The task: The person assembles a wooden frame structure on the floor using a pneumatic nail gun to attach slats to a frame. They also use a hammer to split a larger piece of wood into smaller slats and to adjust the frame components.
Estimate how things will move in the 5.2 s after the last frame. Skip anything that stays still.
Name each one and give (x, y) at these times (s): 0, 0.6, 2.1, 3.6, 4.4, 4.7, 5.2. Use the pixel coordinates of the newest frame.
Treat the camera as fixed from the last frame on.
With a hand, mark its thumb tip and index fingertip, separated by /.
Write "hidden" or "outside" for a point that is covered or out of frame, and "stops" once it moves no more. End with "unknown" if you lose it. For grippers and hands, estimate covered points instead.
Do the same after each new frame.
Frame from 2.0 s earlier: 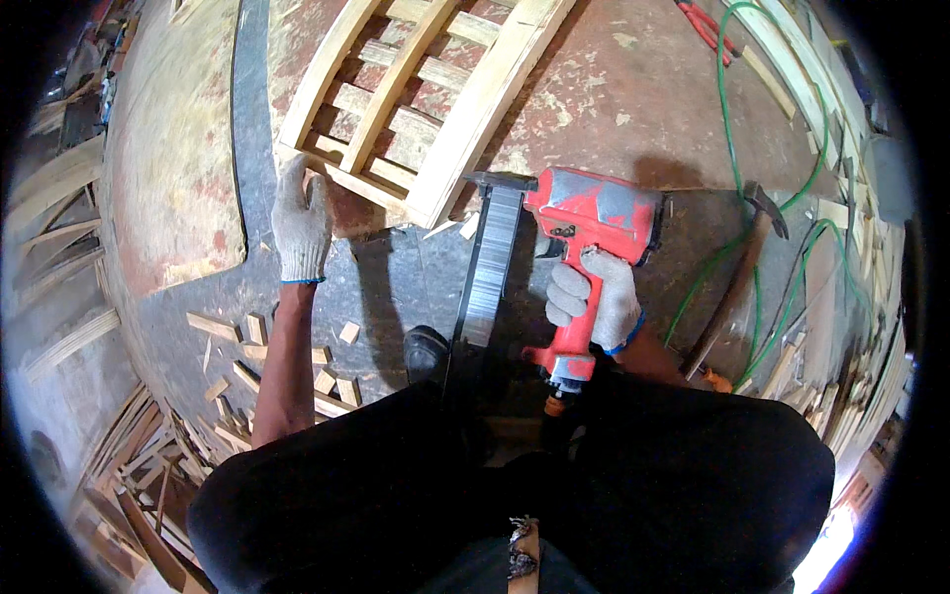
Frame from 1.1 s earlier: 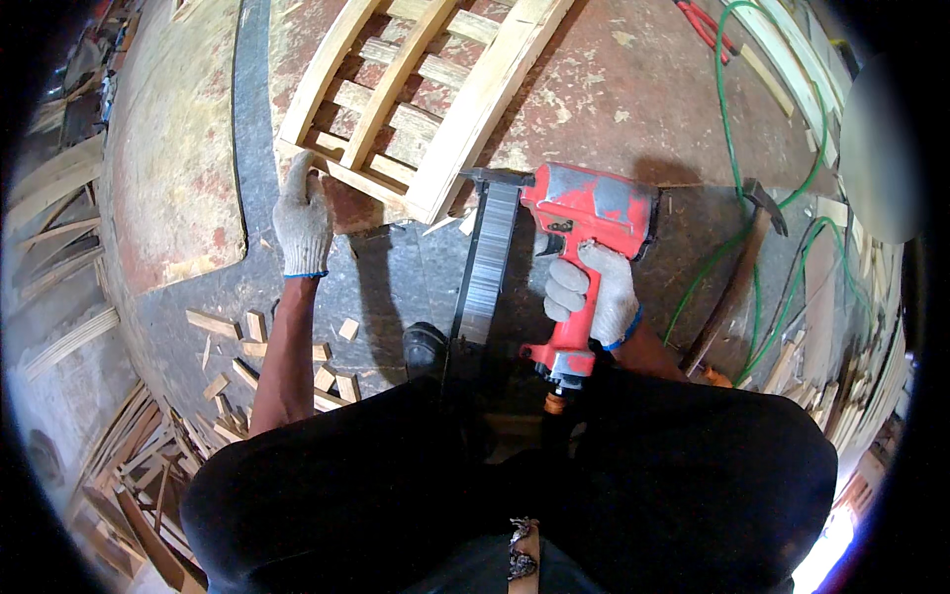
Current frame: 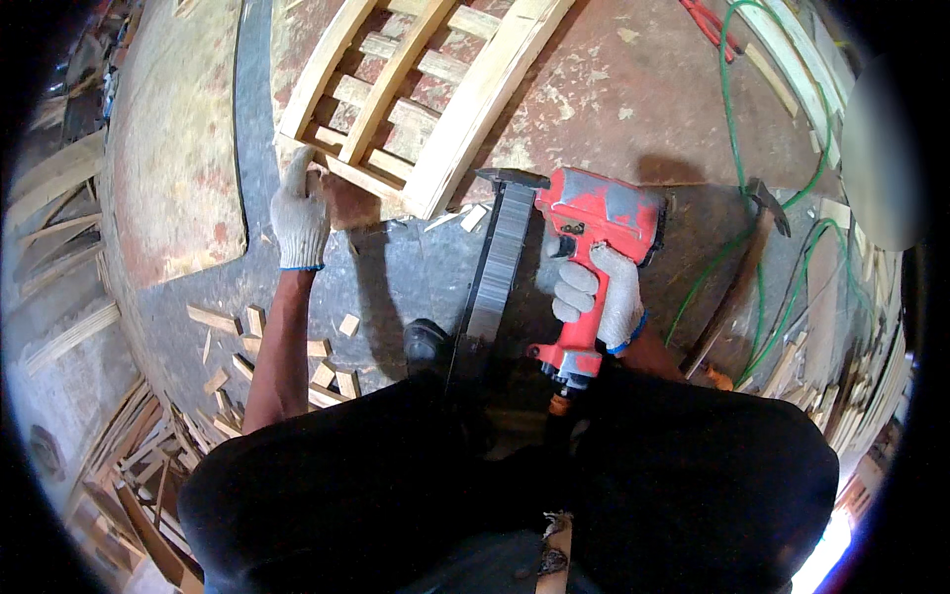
slatted wooden frame: (410, 59) (438, 2) (357, 31) (373, 37) stops
red-handled pliers: (704, 21) (704, 21) (461, 196) (501, 107) (498, 111) (524, 85) (517, 75)
left hand: (312, 175)/(309, 153) (480, 141)/(446, 88) (425, 185)/(461, 163) (427, 146)/(397, 109) stops
right hand: (599, 248)/(559, 252) (585, 283)/(576, 285) (502, 234)/(492, 228) (533, 150)/(520, 168) (536, 181)/(496, 165) (564, 128)/(559, 108) (564, 91)/(554, 63)

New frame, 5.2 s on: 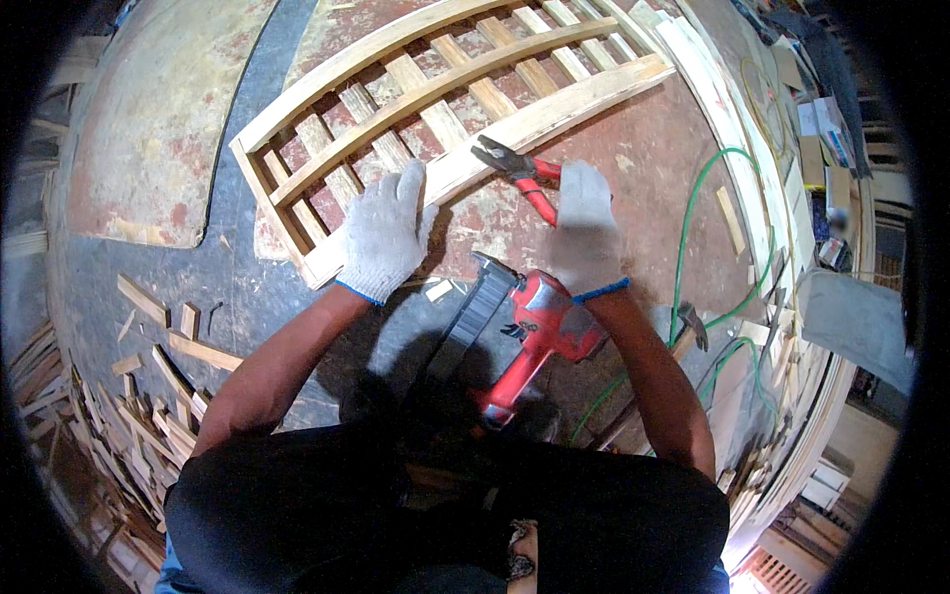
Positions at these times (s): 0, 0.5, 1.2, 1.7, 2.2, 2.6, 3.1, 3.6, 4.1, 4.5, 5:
slatted wooden frame: (427, 97) (424, 103) (419, 101) (463, 93) (429, 103) (403, 117) (397, 118) (410, 112) stops
red-handled pliers: (527, 172) (519, 165) (518, 164) (649, 188) stops
wooden-handled hammer: (675, 349) (675, 349) (675, 349) (656, 389) (691, 360) (593, 252) (530, 189) (536, 192) (533, 199) (648, 252) (604, 278)
left hand: (428, 208)/(414, 166) (429, 208)/(414, 165) (425, 207)/(409, 165) (423, 205)/(406, 164) (407, 218)/(393, 171) (406, 220)/(382, 176) (410, 223)/(384, 181) (408, 219)/(384, 179) (410, 219)/(386, 178) (453, 198)/(430, 144) (439, 170)/(424, 168)
right hand: (563, 203)/(566, 177) (564, 175)/(565, 164) (550, 191)/(554, 175) (663, 326)/(682, 320) (662, 370)/(676, 367) (598, 273)/(609, 258) (573, 220)/(578, 214) (558, 221)/(573, 212) (555, 226)/(570, 215) (623, 286)/(632, 291) (622, 304)/(639, 297)

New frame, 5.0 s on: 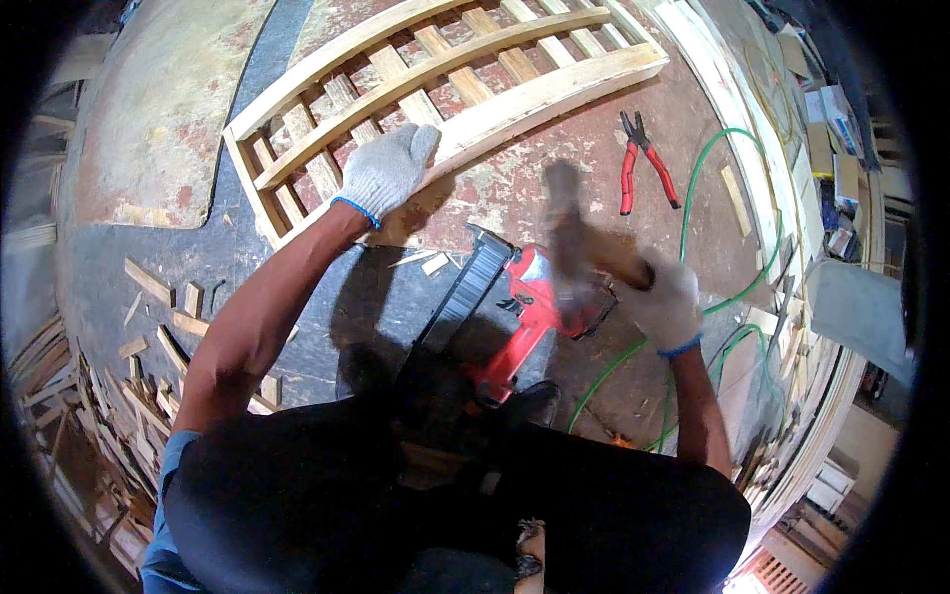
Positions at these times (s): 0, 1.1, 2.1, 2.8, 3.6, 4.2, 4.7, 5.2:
slatted wooden frame: (408, 86) (416, 92) (427, 128) (363, 11) (319, 135) (315, 133) (286, 168) (316, 152)
red pneumatic nail gun: (528, 304) (528, 304) (528, 304) (528, 304) (534, 307) (558, 287) (555, 291) (555, 298)
wooden-handled hammer: (601, 249) (670, 233) (625, 269) (676, 273) (668, 277) stops
left hand: (435, 145)/(421, 145) (404, 199)/(385, 154) (347, 253)/(335, 196) (383, 148)/(378, 128) (246, 214)/(242, 203) (334, 241)/(306, 194) (336, 242)/(314, 212) (211, 204)/(189, 208)
right hand: (621, 277)/(639, 271) (664, 268)/(682, 273) (631, 243)/(628, 228) (635, 310)/(627, 309) (523, 340)/(514, 338) (552, 297)/(545, 306) (562, 307)/(551, 307) (552, 310)/(543, 307)

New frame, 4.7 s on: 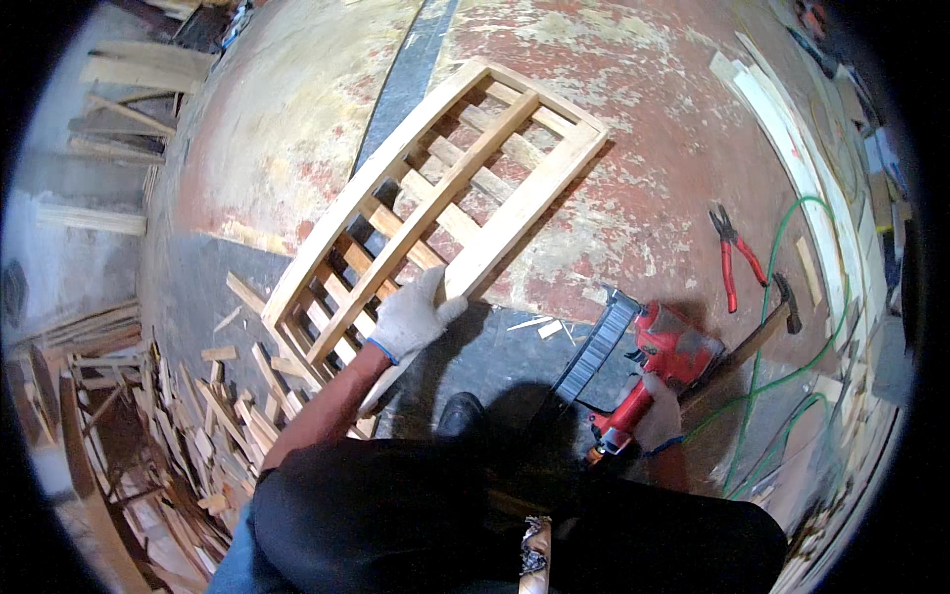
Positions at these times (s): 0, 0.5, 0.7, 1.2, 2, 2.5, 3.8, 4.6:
slatted wooden frame: (420, 223) (444, 210) (440, 196) (423, 208) (422, 197) (436, 210) (436, 216) (431, 220)
wooden-handled hammer: (745, 349) (745, 349) (745, 349) (745, 349) (745, 349) (739, 356) (706, 161) (502, 148)
left hand: (462, 298)/(443, 267) (338, 241)/(313, 240) (320, 230)/(297, 210) (320, 285)/(290, 239) (315, 223)/(291, 185) (350, 210)/(333, 197) (389, 172)/(370, 174) (384, 178)/(365, 182)
right hand: (653, 376)/(643, 376) (644, 378)/(637, 375) (651, 381)/(639, 380) (649, 379)/(638, 379) (649, 379)/(637, 379) (709, 387)/(708, 392) (696, 266)/(703, 274) (552, 203)/(573, 219)

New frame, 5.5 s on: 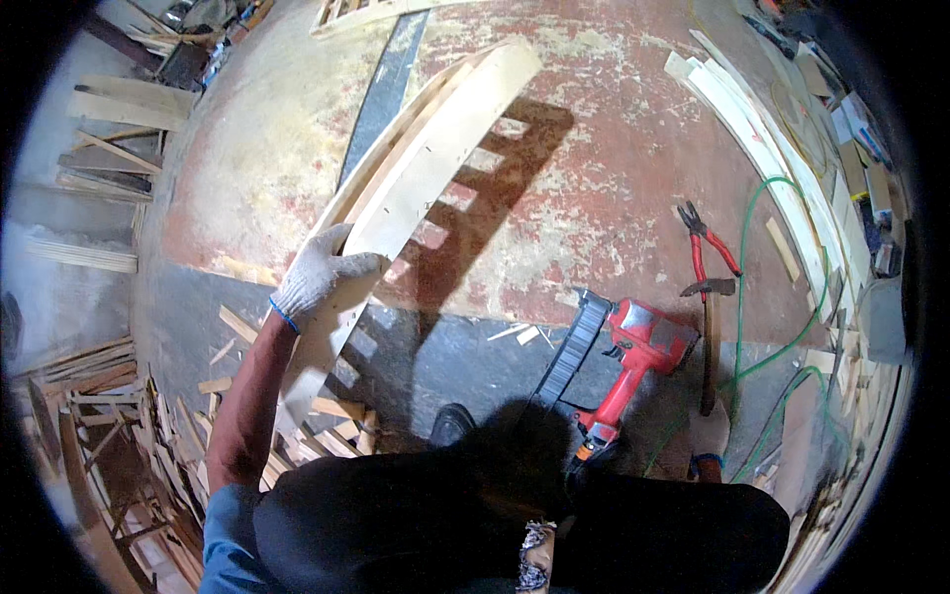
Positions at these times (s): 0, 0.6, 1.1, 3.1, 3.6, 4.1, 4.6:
slatted wooden frame: (401, 193) (342, 173) (400, 213) (397, 10) outside stops
left hand: (379, 258)/(374, 245) (242, 93)/(266, 99) (296, 244)/(315, 225) (297, 104)/(287, 82) (430, 222)/(439, 226) (670, 428)/(684, 399) outside/(756, 561)
right hand: (694, 409)/(709, 400) (676, 390)/(687, 380) (621, 363)/(608, 375) outside (581, 286)/(581, 305) (598, 352)/(592, 355) (601, 346)/(589, 349)

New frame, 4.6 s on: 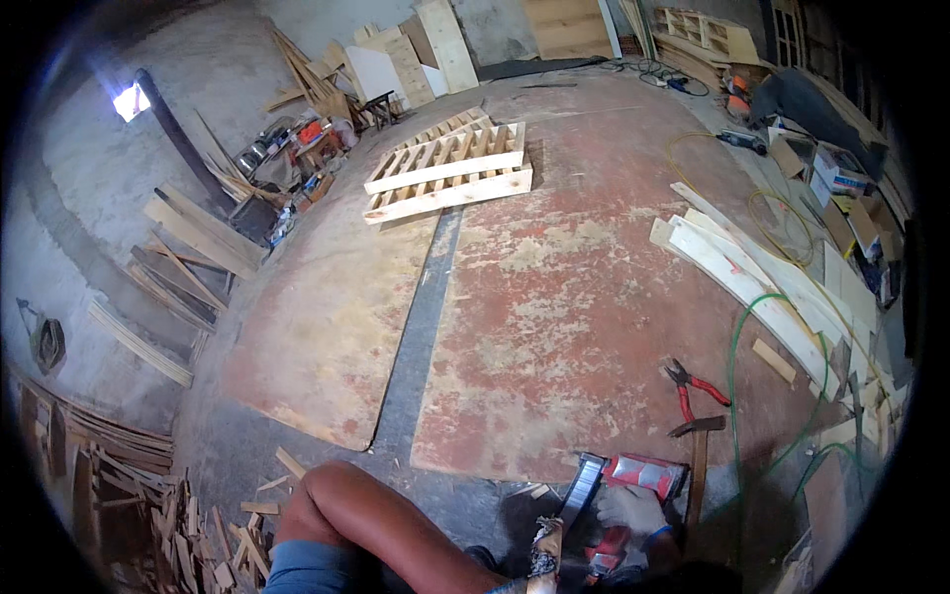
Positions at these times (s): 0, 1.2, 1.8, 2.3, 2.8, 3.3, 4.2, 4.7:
long pale curved plank: (754, 294) (754, 294) (754, 294) (754, 294) (761, 300) (738, 309) (757, 333) (662, 328)
left hand: outside (613, 565)/(637, 530) (539, 403)/(542, 396) (562, 406)/(560, 394) (531, 460)/(538, 451) (540, 456)/(543, 449) (624, 448)/(630, 436) (672, 585)/(718, 560)
right hand: (613, 491)/(605, 495) (623, 513)/(627, 519) (624, 516)/(624, 519) (789, 420)/(795, 422) (829, 384)/(843, 388) (805, 401)/(806, 406) (795, 384)/(761, 384) (700, 432)/(724, 411)

